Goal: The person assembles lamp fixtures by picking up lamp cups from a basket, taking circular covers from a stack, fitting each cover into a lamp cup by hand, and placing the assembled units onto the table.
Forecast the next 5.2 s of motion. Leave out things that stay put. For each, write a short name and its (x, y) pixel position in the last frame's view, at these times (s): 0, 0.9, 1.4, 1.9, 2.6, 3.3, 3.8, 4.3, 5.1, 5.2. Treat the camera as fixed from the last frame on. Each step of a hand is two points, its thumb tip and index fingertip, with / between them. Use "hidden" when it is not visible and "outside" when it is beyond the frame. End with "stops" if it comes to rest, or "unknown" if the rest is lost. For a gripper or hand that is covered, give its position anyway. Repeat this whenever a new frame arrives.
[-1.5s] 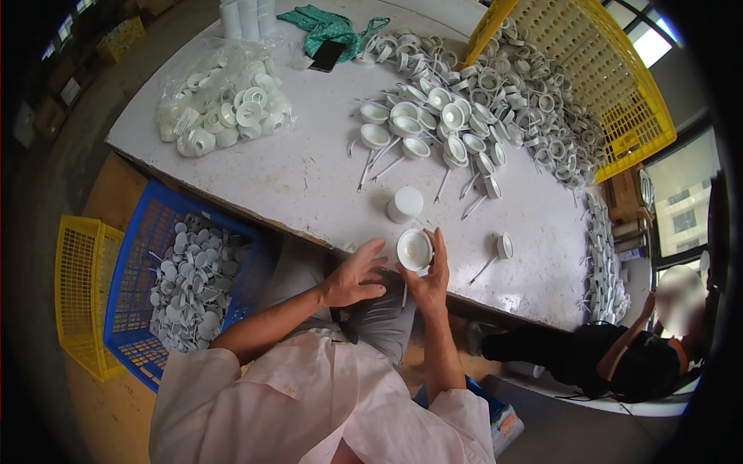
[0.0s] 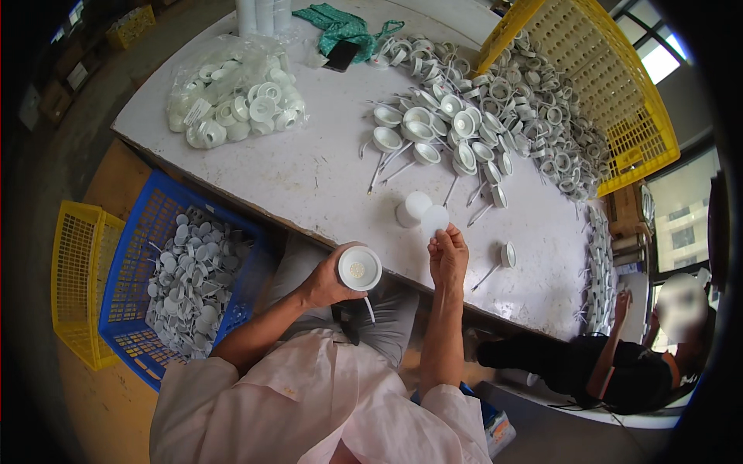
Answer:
white lamp cup with wire: (360, 268) (373, 261) (374, 265) (374, 270) (375, 271) (175, 263) hidden hidden hidden hidden
white lamp cup with wire: (507, 254) (507, 254) (507, 254) (507, 254) (507, 254) (511, 255) (401, 261) (350, 259) (371, 256) (372, 255)
white circular cover: (434, 220) (374, 261) (374, 265) (374, 270) (375, 271) (175, 263) hidden hidden hidden hidden
white circular cover: hidden hidden hidden hidden hidden hidden (420, 206) (419, 206) (423, 238) (419, 243)
left hand: (364, 295)/(362, 248) (377, 266)/(379, 241) (373, 265)/(378, 244) (376, 270)/(382, 251) (375, 264)/(381, 254) (179, 265)/(166, 258) (386, 292)/(382, 253) (363, 279)/(350, 250) (376, 277)/(366, 238) (377, 277)/(368, 237)
right hand: (441, 230)/(442, 229) (385, 286)/(381, 270) (389, 276)/(397, 265) (385, 269)/(394, 274) (384, 267)/(393, 272) (492, 267)/(497, 276) (402, 288)/(404, 291) (429, 211)/(433, 224) (427, 244)/(425, 244) (423, 248)/(421, 249)

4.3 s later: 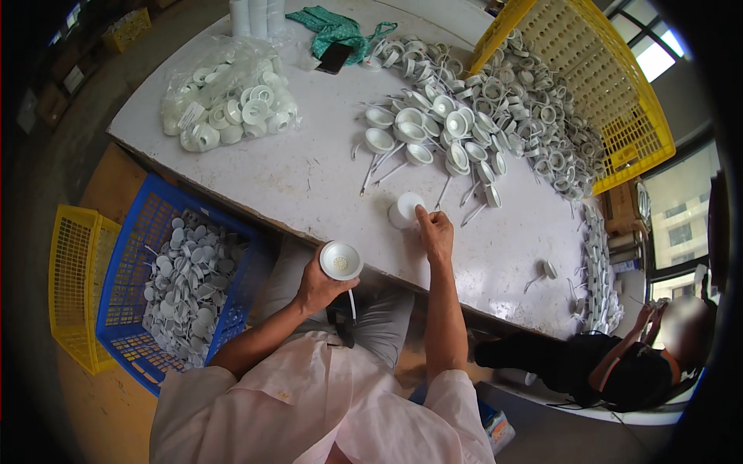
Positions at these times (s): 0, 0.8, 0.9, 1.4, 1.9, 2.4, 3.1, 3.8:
white lamp cup with wire: (340, 260) (360, 256) (362, 256) (371, 261) (371, 267) (349, 259) (157, 290) hidden
white lamp cup with wire: (548, 269) (548, 269) (548, 269) (548, 269) (548, 269) (548, 269) (549, 270) (408, 241)
white circular cover: (410, 206) (414, 238) (410, 243) (370, 259) (367, 266) (335, 259) (155, 290) hidden
left hand: (355, 280)/(342, 252) (369, 278)/(357, 239) (369, 278)/(359, 238) (369, 278)/(367, 243) (364, 271)/(365, 247) (336, 266)/(331, 241) (157, 286)/(146, 279) (384, 282)/(377, 234)
right hand: (421, 211)/(425, 224) (419, 244)/(417, 245) (415, 248)/(413, 249) (376, 262)/(386, 264) (371, 265)/(381, 269) (396, 263)/(402, 267) (531, 279)/(532, 285) (409, 284)/(413, 285)

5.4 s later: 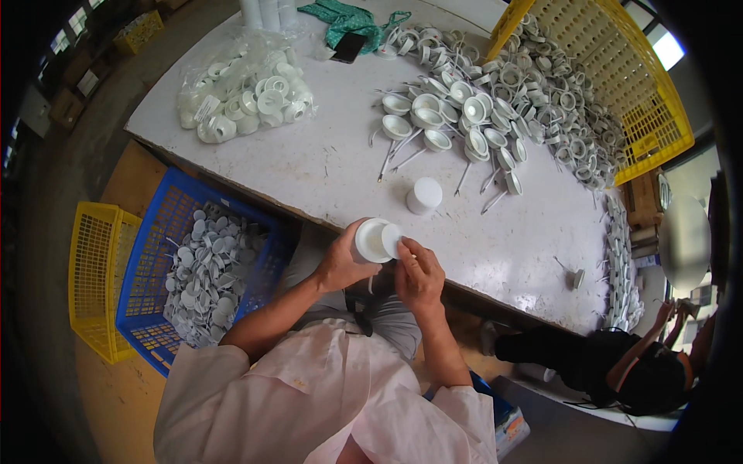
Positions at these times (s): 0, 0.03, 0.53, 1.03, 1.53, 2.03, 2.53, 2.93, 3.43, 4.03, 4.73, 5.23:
white lamp cup with wire: (375, 240) (375, 240) (375, 243) (384, 248) (236, 232) hidden hidden hidden hidden hidden hidden hidden
white lamp cup with wire: (577, 280) (577, 280) (577, 280) (577, 280) (577, 280) (577, 280) (576, 261) (552, 244) (507, 217) (472, 218) (360, 250) (363, 248)
white lamp cup with wire: hidden hidden hidden hidden (595, 271) (595, 271) (595, 271) (566, 264) (528, 237) (520, 237) stops
white circular cover: (392, 241) (388, 242) (376, 243) (381, 249) (232, 233) hidden hidden hidden hidden hidden hidden hidden
white circular cover: hidden hidden hidden hidden hidden hidden hidden hidden hidden (427, 193) (429, 193) (443, 204)
left hand: (375, 263)/(372, 221) (376, 263)/(372, 221) (374, 245)/(373, 224) (375, 247)/(377, 230) (225, 233)/(219, 224) (174, 293)/(169, 285) (185, 300)/(180, 296) (209, 267)/(203, 259) (272, 250)/(272, 236) (386, 275)/(389, 255) (373, 271)/(364, 242) (375, 272)/(364, 236)
right hand: (411, 257)/(409, 239) (405, 261)/(401, 242) (384, 269)/(380, 250) (387, 274)/(383, 255) (536, 251)/(551, 243) (551, 263)/(562, 267) (552, 270)/(562, 259) (524, 260)/(528, 247) (477, 265)/(484, 248) (462, 249)/(465, 255) (439, 195)/(444, 211) (452, 209)/(449, 212)

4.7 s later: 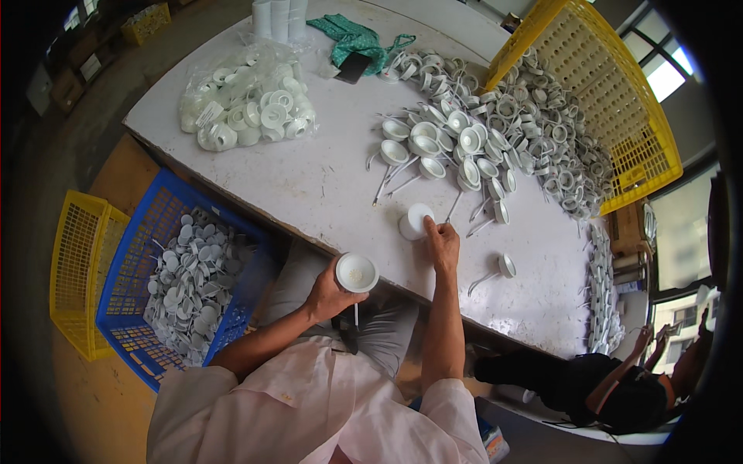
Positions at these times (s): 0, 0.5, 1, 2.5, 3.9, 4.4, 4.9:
white lamp cup with wire: (356, 273) (359, 270) (369, 262) (371, 272) (194, 265) hidden hidden
white lamp cup with wire: (506, 266) (506, 266) (506, 266) (506, 266) (506, 262) (423, 253) (346, 265)
white circular cover: (420, 218) (433, 229) (417, 249) (367, 272) (193, 265) hidden hidden
left hand: (363, 291)/(355, 263) (365, 292)/(356, 257) (371, 286)/(366, 248) (364, 276)/(367, 252) (188, 262)/(183, 259) (312, 293)/(314, 275) (359, 287)/(345, 253)
right hand: (430, 221)/(433, 236) (442, 235)/(438, 238) (422, 256)/(422, 257) (376, 273)/(385, 280) (490, 278)/(494, 286) (415, 285)/(418, 287) (426, 243)/(429, 254)

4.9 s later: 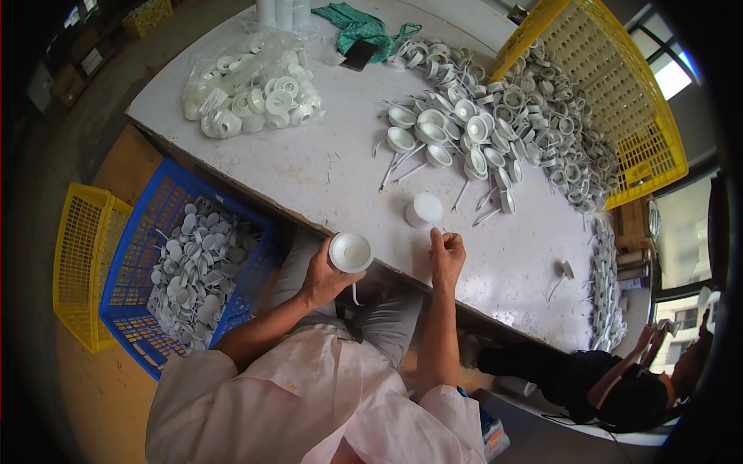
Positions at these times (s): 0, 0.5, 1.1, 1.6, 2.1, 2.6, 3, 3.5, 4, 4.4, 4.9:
white lamp cup with wire: (351, 252) (350, 260) (360, 262) (376, 255) (378, 260) (374, 260) (356, 254) (224, 254) (168, 270) hidden hidden
white lamp cup with wire: (567, 269) (567, 269) (567, 269) (567, 269) (567, 269) (567, 269) (567, 269) (566, 269) (544, 248) (490, 248) (406, 267)
white lamp cup with wire: hidden hidden hidden (563, 289) (563, 289) (563, 289) (563, 289) (563, 289) (545, 273) stops
white circular cover: (427, 208) (425, 207) (438, 230) (392, 257) (376, 260) (371, 260) (344, 255) (217, 254) (166, 270) hidden hidden
left hand: (363, 275)/(350, 240) (360, 281)/(349, 250) (365, 281)/(357, 250) (377, 279)/(375, 241) (374, 263)/(374, 243) (368, 264)/(368, 243) (335, 248)/(341, 236) (212, 247)/(211, 243) (172, 272)/(165, 267) (331, 282)/(338, 276) (408, 289)/(403, 261)
right hand: (431, 231)/(434, 243) (439, 214)/(434, 227) (439, 243)/(440, 241) (404, 277)/(402, 264) (384, 284)/(380, 265) (379, 283)/(374, 267) (433, 273)/(439, 259) (541, 283)/(545, 285) (517, 276)/(519, 277) (465, 292)/(463, 292) (387, 326)/(386, 325)

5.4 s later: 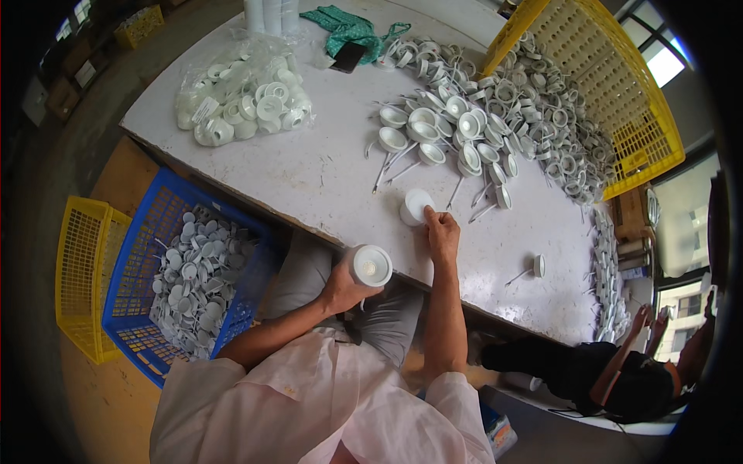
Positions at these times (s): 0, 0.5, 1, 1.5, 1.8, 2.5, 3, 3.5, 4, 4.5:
white lamp cup with wire: (371, 266) (375, 257) (382, 256) (380, 259) (377, 261) (385, 263) (288, 242) hidden hidden hidden
white lamp cup with wire: hidden hidden (565, 279) (565, 279) (565, 279) (565, 279) (565, 279) (560, 281) (502, 301) (392, 275)
white circular cover: (419, 204) (429, 232) (392, 258) (377, 259) (374, 261) (378, 265) (270, 244) hidden hidden hidden
left hand: (380, 287)/(370, 250) (380, 282)/(370, 242) (380, 278)/(374, 233) (378, 266)/(374, 238) (373, 266)/(372, 240) (374, 261)/(378, 247) (260, 235)/(267, 225) (178, 276)/(170, 274) (343, 299)/(348, 290) (391, 297)/(385, 258)
right hand: (429, 209)/(431, 222) (437, 237)/(432, 241) (402, 260)/(401, 259) (387, 259)/(393, 261) (383, 261)/(391, 264) (384, 267)/(393, 272) (478, 263)/(479, 268) (541, 310)/(542, 315) (463, 332)/(461, 332) (378, 330)/(382, 325)

